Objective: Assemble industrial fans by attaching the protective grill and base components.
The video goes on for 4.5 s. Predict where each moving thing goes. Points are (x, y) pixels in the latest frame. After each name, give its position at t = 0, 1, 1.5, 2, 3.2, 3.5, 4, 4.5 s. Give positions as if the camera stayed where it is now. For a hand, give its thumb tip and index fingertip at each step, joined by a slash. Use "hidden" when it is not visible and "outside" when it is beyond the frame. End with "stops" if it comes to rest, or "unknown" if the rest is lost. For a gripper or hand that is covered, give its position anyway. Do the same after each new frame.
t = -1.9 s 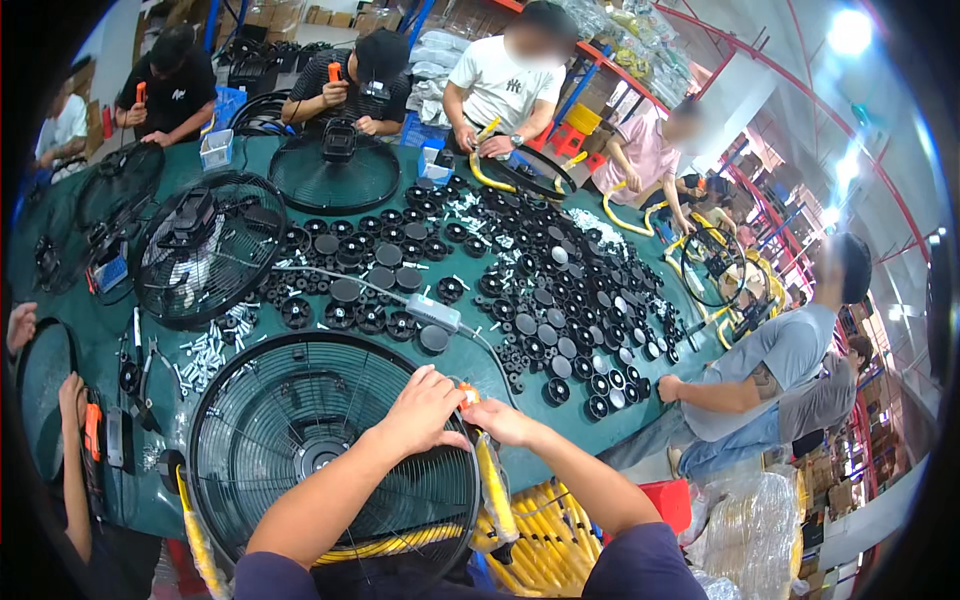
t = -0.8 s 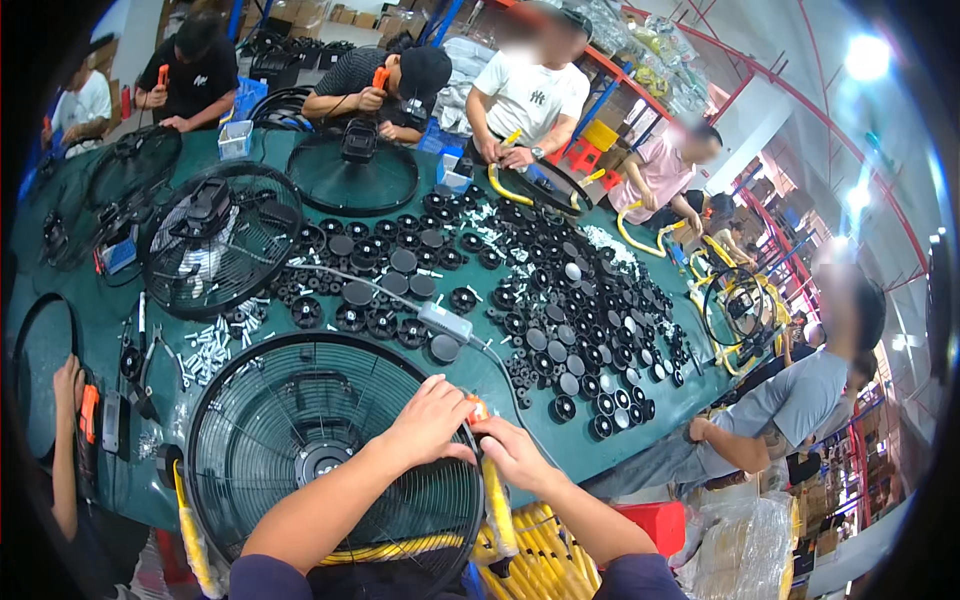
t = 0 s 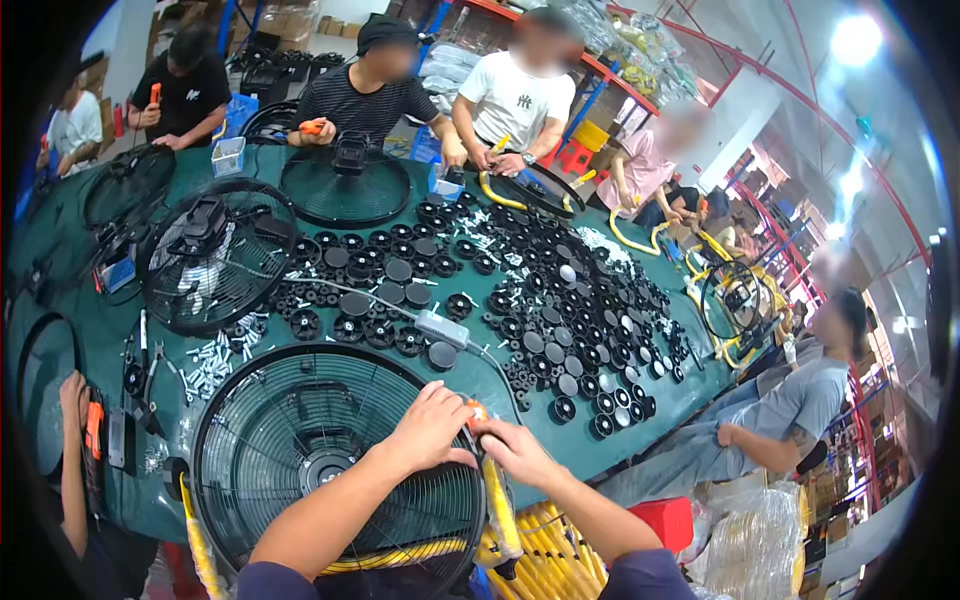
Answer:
left hand: (470, 460)/(472, 413) (463, 457)/(466, 409) (188, 389)/(177, 375) (154, 452)/(171, 461) (159, 436)/(168, 449) (159, 460)/(172, 464) stops

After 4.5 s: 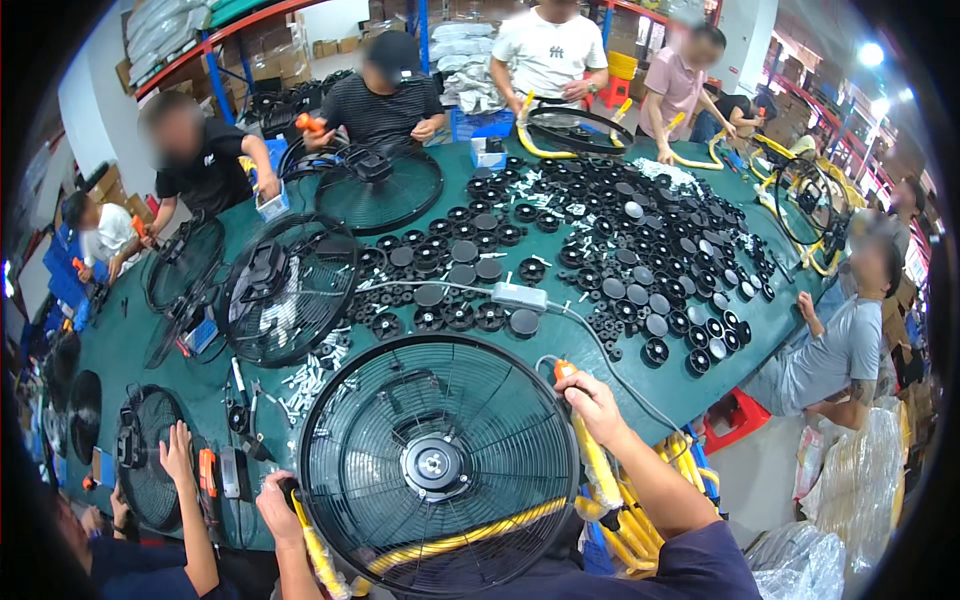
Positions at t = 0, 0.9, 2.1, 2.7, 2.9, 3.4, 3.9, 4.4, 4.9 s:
left hand: (274, 479)/(288, 479) (281, 461)/(289, 472) (274, 476)/(292, 476) (267, 462)/(286, 466) (284, 461)/(293, 475) (295, 454)/(305, 473) stops
right hand: (568, 392)/(560, 388) (572, 396)/(564, 393) (571, 393)/(563, 388) (575, 391)/(566, 389) (579, 394)/(572, 391) (595, 376)/(588, 376) (598, 373)/(589, 374) (599, 367)/(589, 369) (595, 364)/(586, 368)

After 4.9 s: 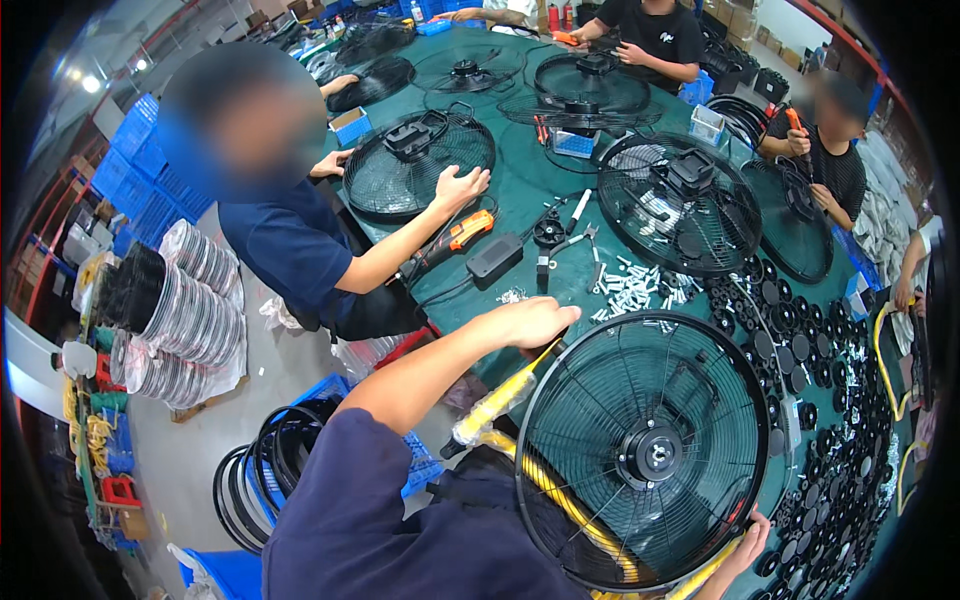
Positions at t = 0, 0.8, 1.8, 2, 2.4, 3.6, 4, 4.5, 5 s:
left hand: (571, 317)/(551, 329) (553, 312)/(555, 325) (527, 286)/(528, 307) (545, 294)/(548, 304) (525, 288)/(528, 307) (532, 299)/(531, 315) (550, 297)/(538, 322) (552, 297)/(551, 309) (558, 315)/(556, 334)
right hand: (759, 524)/(750, 517) (758, 523)/(746, 517) (753, 516)/(738, 505) (750, 512)/(739, 503) (749, 509)/(738, 501) (749, 508)/(738, 500) (749, 519)/(736, 509) (745, 506)/(734, 504) (767, 513)/(755, 512)

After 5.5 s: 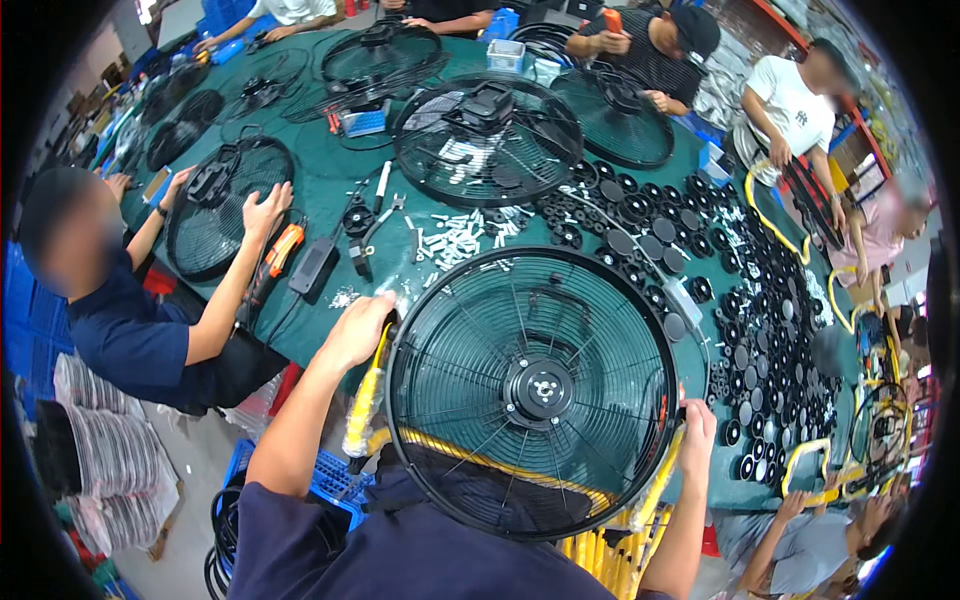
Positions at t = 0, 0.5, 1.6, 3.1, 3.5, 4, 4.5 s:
left hand: (392, 294)/(390, 321) (386, 294)/(392, 318) (374, 290)/(384, 309) (368, 276)/(383, 300) (363, 284)/(373, 296) (343, 281)/(363, 290) (339, 291)/(361, 297)

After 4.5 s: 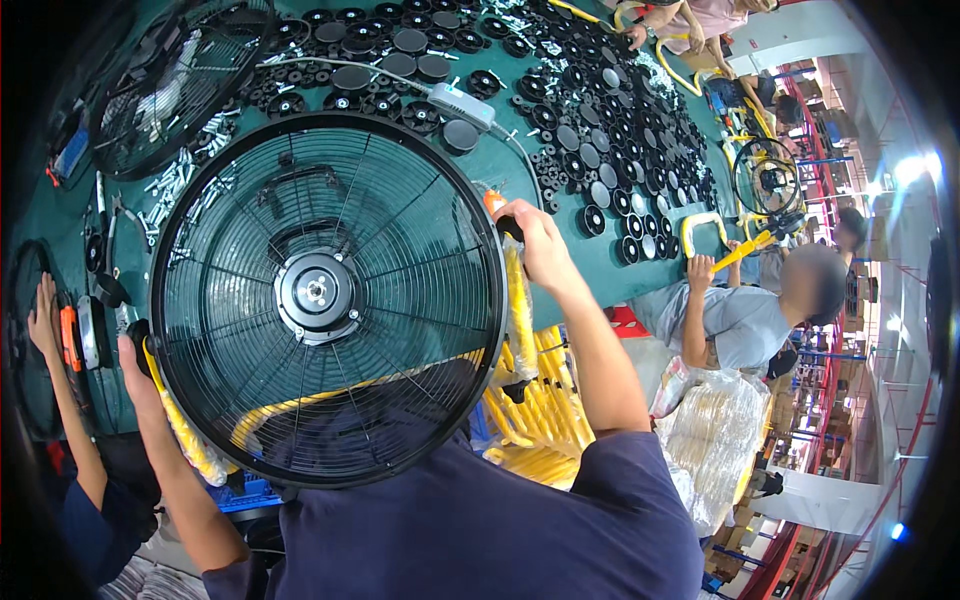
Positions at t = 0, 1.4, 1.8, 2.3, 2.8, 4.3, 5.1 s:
left hand: (123, 335)/(145, 320) (122, 309)/(155, 326) (127, 330)/(150, 314) (127, 304)/(156, 329) (121, 319)/(149, 316) (130, 328)/(149, 314) (134, 330)/(157, 320)
right hand: (520, 209)/(498, 224) (525, 207)/(500, 208) (527, 201)/(501, 205) (523, 195)/(498, 202) (530, 210)/(500, 204) (503, 206)/(485, 220) (509, 203)/(489, 215)

